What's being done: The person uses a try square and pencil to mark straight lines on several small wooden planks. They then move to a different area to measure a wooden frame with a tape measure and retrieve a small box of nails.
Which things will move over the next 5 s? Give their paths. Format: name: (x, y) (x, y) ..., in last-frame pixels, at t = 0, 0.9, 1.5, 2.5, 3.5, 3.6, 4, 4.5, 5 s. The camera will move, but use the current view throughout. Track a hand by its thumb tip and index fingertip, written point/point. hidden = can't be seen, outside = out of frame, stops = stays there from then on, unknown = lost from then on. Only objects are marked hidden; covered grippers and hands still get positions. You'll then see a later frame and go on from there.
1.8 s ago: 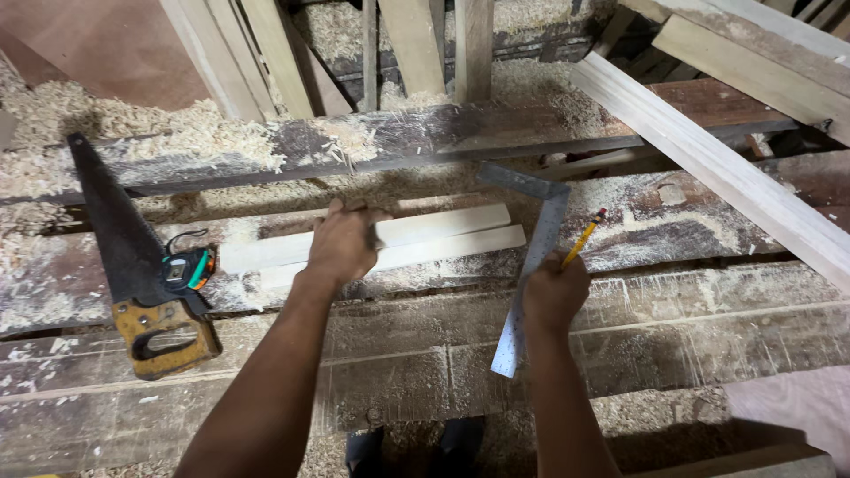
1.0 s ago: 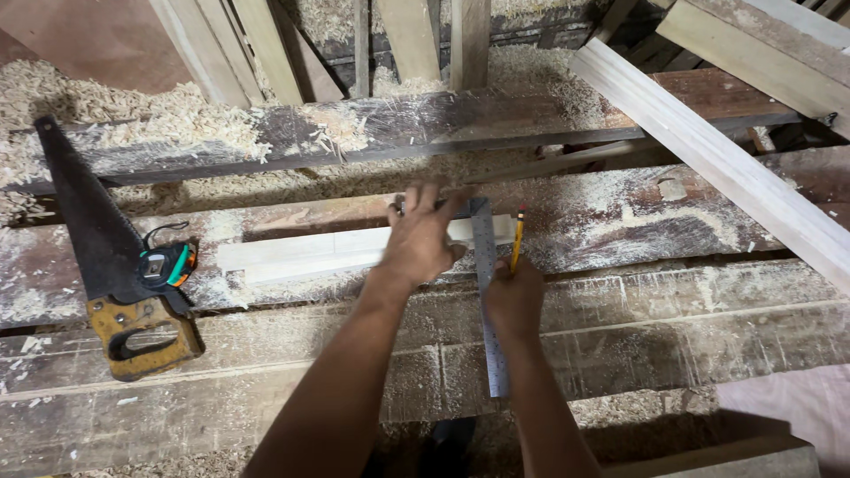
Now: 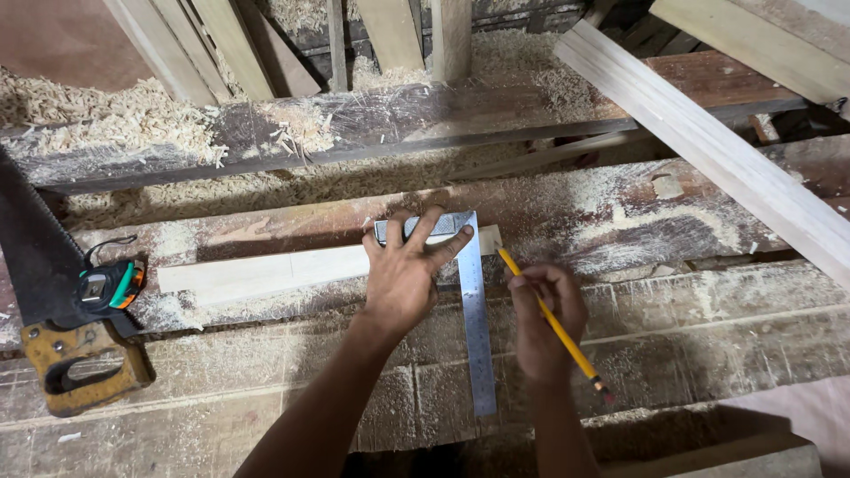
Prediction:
metal try square: (471, 279) (473, 291) (473, 290) (473, 286) (485, 267) (521, 245) (518, 239) (518, 234) (474, 259)
yellow pencil: (554, 323) (536, 322) (534, 322) (532, 299) (514, 312) (537, 291) (545, 286) (542, 287) (496, 302)
left hand: (403, 277)/(467, 237) (415, 283)/(472, 245) (412, 277)/(472, 247) (414, 274)/(464, 240) (417, 256)/(434, 190) (430, 257)/(425, 199) (425, 268)/(428, 244) (426, 266)/(427, 243) (438, 253)/(438, 184)
right hand: (518, 274)/(523, 267) (506, 281)/(504, 269) (505, 281)/(504, 266) (499, 261)/(494, 254) (489, 278)/(490, 291) (517, 270)/(513, 271) (497, 265)/(511, 254) (498, 256)/(510, 248) (473, 278)/(471, 276)

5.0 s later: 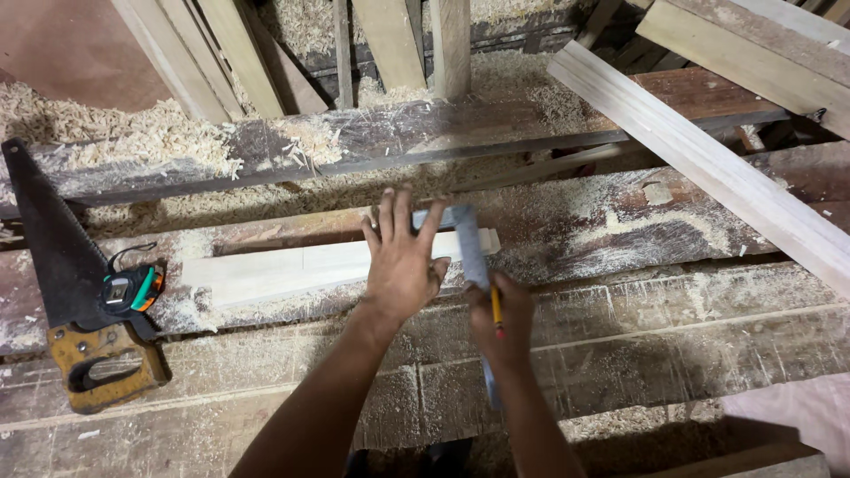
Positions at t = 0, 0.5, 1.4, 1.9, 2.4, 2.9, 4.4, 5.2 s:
metal try square: (475, 266) (472, 282) (474, 282) (473, 282) (474, 281) (480, 260) (460, 258) (406, 293)
yellow pencil: (497, 307) (535, 282) (527, 286) (523, 283) (531, 270) (472, 296) (446, 296) (480, 294)
left hand: (441, 260)/(439, 194) (440, 262)/(460, 220) (433, 262)/(460, 224) (431, 270)/(460, 224) (437, 267)/(463, 220) (443, 266)/(456, 210) (411, 252)/(409, 187) (367, 288)/(394, 255)
right hand: (474, 283)/(473, 281) (502, 250)/(495, 240) (494, 256)/(487, 250) (492, 257)/(489, 248) (497, 249)/(491, 243) (468, 283)/(481, 271) (449, 276)/(466, 264) (436, 269)/(438, 267)

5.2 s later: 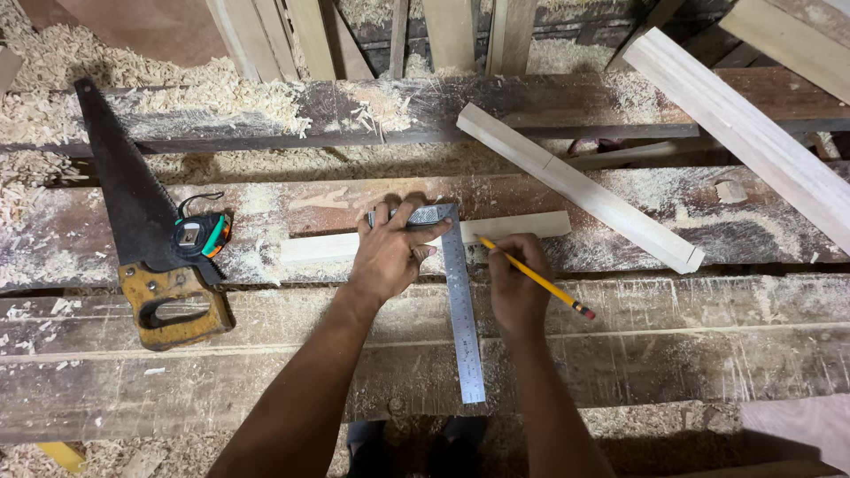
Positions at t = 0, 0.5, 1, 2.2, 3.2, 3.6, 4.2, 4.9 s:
metal try square: (456, 270) (453, 268) (488, 244) (608, 223) (409, 257) (410, 256) (413, 269) (411, 268)
yellow pencil: (535, 276) (499, 281) (485, 276) (603, 272) (406, 288) (409, 290) (459, 273) (454, 297)
short pale wooden plank: (425, 238) (425, 238) (427, 238) (461, 176) (447, 227) stops
left hand: (416, 261)/(448, 230) (415, 263)/(446, 233) (412, 232)/(407, 194) (461, 199)/(461, 158) (395, 254)/(399, 197) (386, 253)/(406, 209) (390, 252)/(404, 216) (373, 256)/(401, 219)
right hand: (491, 247)/(494, 246) (476, 249)/(474, 240) (477, 267)/(497, 248) (581, 249)/(615, 230) (399, 280)/(418, 252) (400, 280)/(421, 255) (432, 251)/(433, 231) (428, 272)/(428, 257)

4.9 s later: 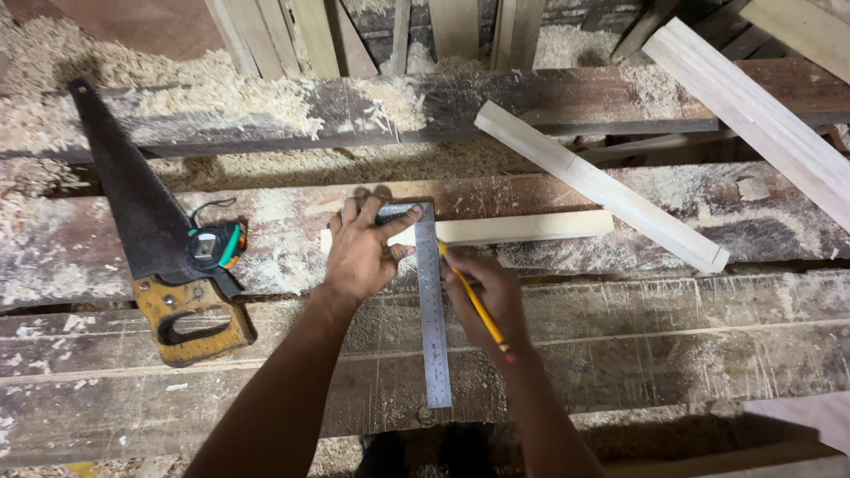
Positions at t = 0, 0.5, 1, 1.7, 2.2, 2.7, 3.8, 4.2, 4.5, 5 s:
metal try square: (428, 270) (427, 271) (426, 271) (423, 268) (445, 265) (569, 260) (564, 261) stops
yellow pencil: (475, 300) (475, 270) (475, 286) (474, 288) (596, 270) (634, 252) (624, 250) (619, 248) (625, 278) (639, 271)
left hand: (388, 259)/(416, 220) (381, 261)/(412, 218) (382, 259)/(414, 218) (405, 254)/(412, 218) (429, 257)/(433, 215) (542, 242)/(556, 200) (517, 242)/(550, 206) (514, 245)/(548, 206) (517, 249)/(550, 205) (527, 243)/(552, 203)
right hand: (448, 275)/(447, 260) (448, 249)/(444, 227) (447, 268)/(442, 255) (451, 254)/(438, 250) (571, 241)/(563, 230) (609, 231)/(602, 219) (597, 229)/(587, 215) (598, 229)/(586, 215) (601, 251)/(593, 237) (610, 249)/(600, 241)

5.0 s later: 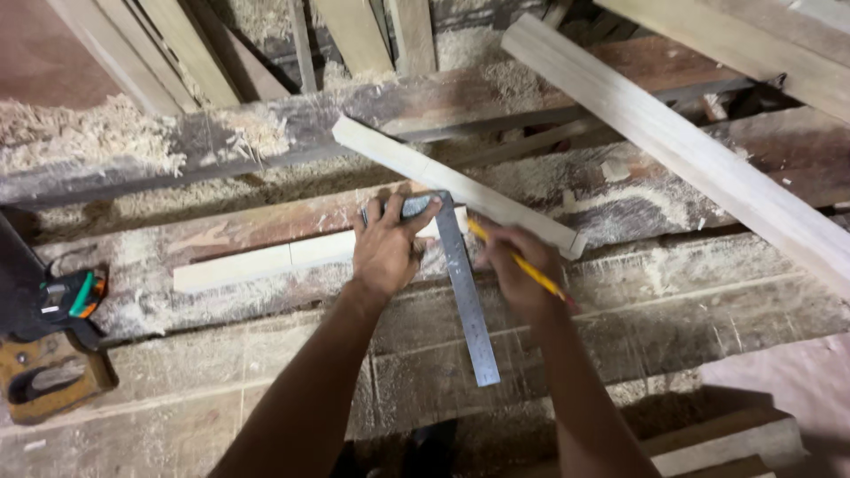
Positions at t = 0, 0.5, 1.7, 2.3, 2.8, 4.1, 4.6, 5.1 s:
metal try square: (457, 259) (457, 252) (531, 170) (493, 173) (446, 108) (494, 199) (497, 213) (497, 213)
yellow pencil: (522, 264) (485, 292) (544, 227) (511, 217) (473, 155) (479, 240) (452, 252) (442, 254)
short pale wooden plank: (458, 185) (458, 185) (371, 197) (349, 204) (353, 179) hidden hidden hidden
left hand: (423, 250)/(440, 207) (430, 245)/(441, 206) (366, 211)/(372, 179) (348, 211)/(340, 182) (383, 186)/(366, 140) (390, 211)/(388, 199) (412, 255)/(411, 233) (379, 250)/(383, 232)
right hand: (491, 246)/(484, 240) (460, 289)/(472, 256) (514, 209)/(536, 194) (484, 208)/(497, 189) (448, 157)/(453, 114) (504, 232)/(500, 216) (468, 255)/(478, 238) (445, 266)/(457, 234)

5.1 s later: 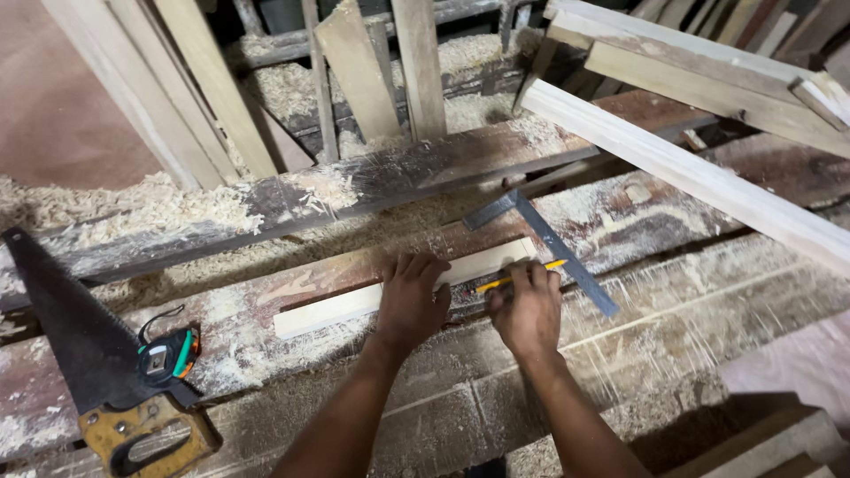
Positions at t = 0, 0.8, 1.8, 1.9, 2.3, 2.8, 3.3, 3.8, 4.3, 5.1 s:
left hand: (443, 285)/(446, 268) (427, 261)/(422, 239) (478, 321)/(472, 289) (492, 351)/(489, 313) (536, 405)/(547, 361) (552, 443)/(570, 408) (532, 445)/(547, 411) (498, 394)/(504, 359) (470, 377)/(473, 348) (466, 366)/(468, 342)
right hand: (502, 295)/(509, 264) (461, 267)/(471, 230) (490, 317)/(502, 277) (503, 348)/(513, 309) (550, 400)/(565, 363) (552, 441)/(577, 402) (525, 437)/(544, 397) (482, 376)/(500, 357) (465, 377)/(485, 343) (500, 339)/(506, 325)

